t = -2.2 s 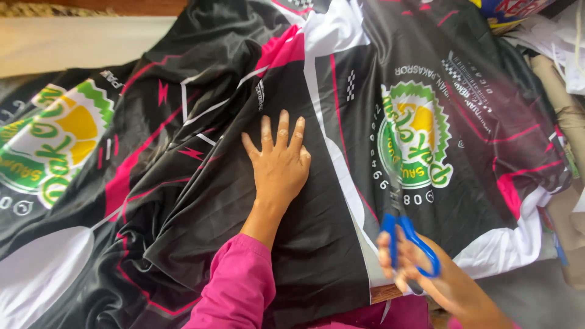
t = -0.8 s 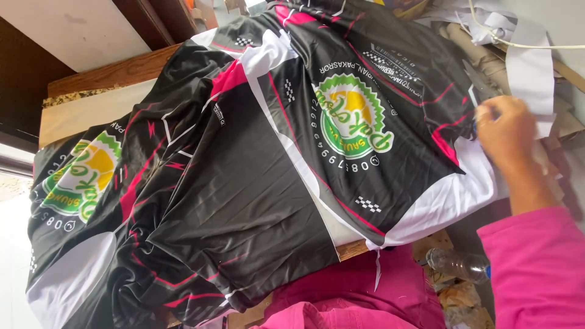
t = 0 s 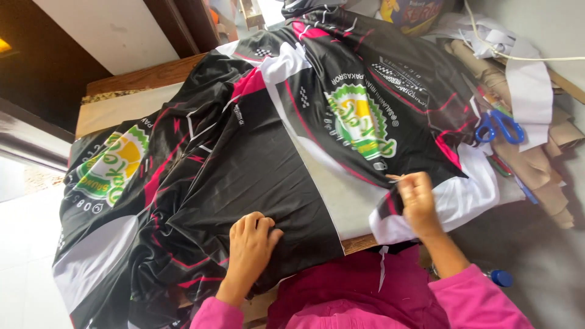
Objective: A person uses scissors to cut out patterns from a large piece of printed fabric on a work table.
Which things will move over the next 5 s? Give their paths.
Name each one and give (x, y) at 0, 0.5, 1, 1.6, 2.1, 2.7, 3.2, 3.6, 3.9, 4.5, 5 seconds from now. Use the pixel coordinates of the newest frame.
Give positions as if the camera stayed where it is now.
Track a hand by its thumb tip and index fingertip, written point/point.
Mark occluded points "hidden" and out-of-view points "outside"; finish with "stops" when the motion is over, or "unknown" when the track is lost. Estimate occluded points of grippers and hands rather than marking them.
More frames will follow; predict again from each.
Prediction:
black, pink and white printed fabric: (270, 160) (278, 161) (284, 148) (299, 151) (297, 160) (314, 147) (284, 144) (295, 145) (305, 152) (291, 142) (296, 146)
left hand: (282, 234)/(273, 222) (261, 247)/(271, 246) (233, 96)/(235, 93) (274, 97)/(244, 67) (272, 151)/(272, 135) (124, 137)/(114, 139) (147, 122)/(118, 104) (176, 174)/(152, 166) (179, 120)/(165, 114) (193, 63)/(188, 59) (281, 103)/(273, 85)
right hand: (403, 181)/(400, 183) (430, 178)/(437, 185) (431, 178)/(438, 184) (430, 179)/(438, 183) (297, 85)/(320, 60) (373, 45)/(374, 37) (351, 113)/(352, 95) (460, 142)/(463, 138) (430, 109)/(443, 118) (382, 44)/(391, 29) (339, 156)/(336, 130)

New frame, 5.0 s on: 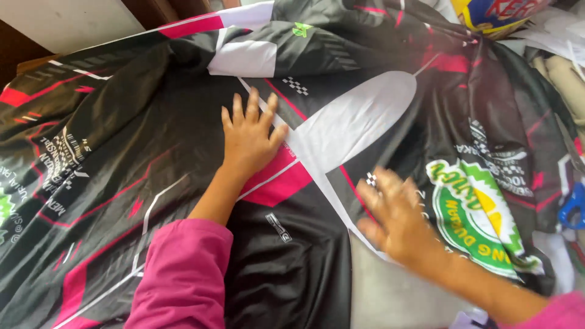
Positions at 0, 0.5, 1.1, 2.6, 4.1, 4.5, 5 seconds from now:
blue-handled scissors: (574, 199) (574, 199) (574, 199) (574, 189) outside outside outside
black, pink and white printed fabric: (300, 157) (286, 192) (283, 215) (288, 229) (283, 230) stops
left hand: (285, 130)/(275, 101) (176, 243)/(150, 216) outside outside/(325, 327) (234, 201)/(215, 174) (235, 201)/(215, 174) (234, 189)/(212, 167)
right hand: (361, 224)/(363, 188) outside outside/(510, 305) (575, 209)/outside outside outside outside

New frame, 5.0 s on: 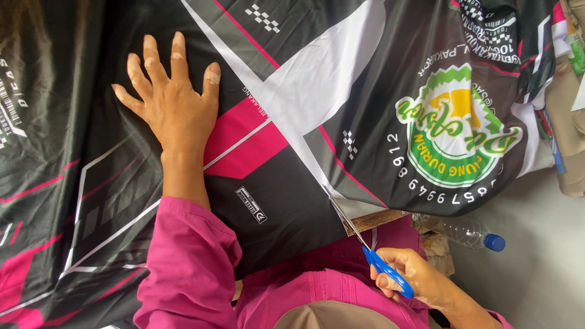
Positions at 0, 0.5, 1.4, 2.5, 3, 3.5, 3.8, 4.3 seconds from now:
blue-handled scissors: (367, 249) (364, 246) (351, 228) (334, 211) (337, 213) (318, 193) stops
left hand: (212, 66)/(177, 38) (229, 70)/(196, 43) (243, 72)/(219, 40) (237, 68)/(212, 34) stops
right hand: (374, 281)/(377, 280) (374, 281)/(382, 283) (367, 269)/(368, 269) (350, 251)/(354, 254) (351, 254)/(363, 258) (337, 232)/(345, 240) (337, 234)/(349, 242) (338, 235)/(351, 241)

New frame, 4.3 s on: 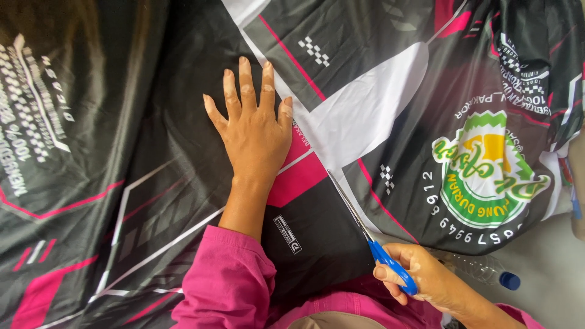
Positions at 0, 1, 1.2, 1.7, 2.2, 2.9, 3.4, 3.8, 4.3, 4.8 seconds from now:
blue-handled scissors: (367, 236) (357, 216) (354, 212) (353, 210) (347, 199) (336, 182) (330, 169) (330, 170) (323, 157) (315, 146)
left hand: (285, 99)/(267, 64) (281, 98)/(267, 64) (281, 99)/(267, 64) (282, 98)/(267, 64) (280, 98)/(266, 63) (271, 95)/(256, 60) (270, 95)/(257, 62) (267, 95)/(256, 63) (264, 94)/(251, 62) (263, 92)/(250, 61)
right hand: (373, 271)/(385, 277) (360, 247)/(380, 255) (356, 242)/(375, 250) (354, 240)/(372, 249) (346, 228)/(370, 237) (336, 210)/(351, 223) (330, 195)/(340, 210) (329, 195)/(339, 207) (324, 183)/(335, 197) (315, 166)/(325, 185)

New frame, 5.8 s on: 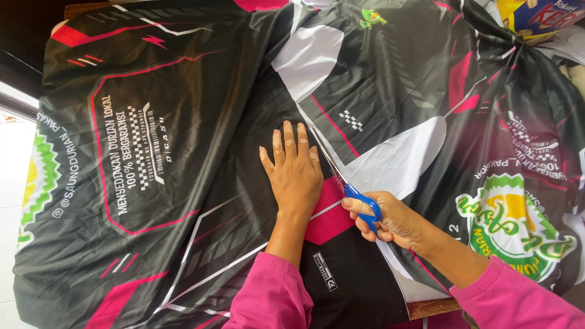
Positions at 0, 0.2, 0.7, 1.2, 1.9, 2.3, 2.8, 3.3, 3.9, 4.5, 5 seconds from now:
blue-handled scissors: (345, 183) (344, 184) (340, 178) (451, 201) (487, 233) outside (584, 259) (527, 231) (529, 180) outside (503, 293)
black, pink and white printed fabric: (324, 181) (324, 181) (324, 181) (324, 181) (336, 181) (344, 174) (346, 204) (332, 186) (325, 188) (344, 175) (341, 185)
left hand: (311, 150)/(301, 127) (311, 150)/(301, 126) (310, 150)/(301, 126) (312, 151)/(302, 127) (273, 298)/(265, 307) (289, 326)/outside outside (242, 246)/(232, 251) (306, 154)/(289, 135) (315, 97)/(314, 78) (358, 213)/(349, 180)
right hand: (344, 199)/(352, 216) (342, 203)/(353, 218) (338, 195)/(349, 210) (424, 237)/(449, 230) (486, 249)/(500, 250) (581, 280)/outside (564, 267)/(582, 275) (525, 245)/(542, 251) (520, 203)/(547, 201) outside (495, 326)/(487, 314)

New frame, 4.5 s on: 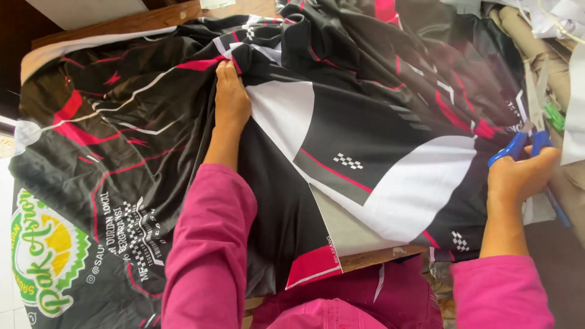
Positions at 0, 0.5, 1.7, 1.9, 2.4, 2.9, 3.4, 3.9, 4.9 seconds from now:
blue-handled scissors: (533, 126) (425, 238) (364, 274) (362, 268) (375, 266) (368, 247) (350, 250) (347, 244) (332, 226)
black, pink and white printed fabric: (288, 151) (282, 163) (276, 164) (275, 161) (274, 164) (275, 159) (275, 159) (276, 161) (272, 162)
left hand: (237, 82)/(233, 65) (284, 180)/(272, 151) (156, 155)/(160, 150) (240, 146)/(238, 128) (274, 150)/(264, 126) (207, 125)/(186, 109) (267, 140)/(254, 112) (240, 124)/(225, 102) (238, 124)/(222, 102)
right hand: (521, 146)/(533, 153) (417, 269)/(413, 260) (347, 289)/(354, 288) (346, 290)/(353, 288) (368, 306)/(366, 291) (365, 275)/(363, 278) (352, 279)/(356, 283) (345, 267)/(357, 272) (333, 252)/(342, 257)

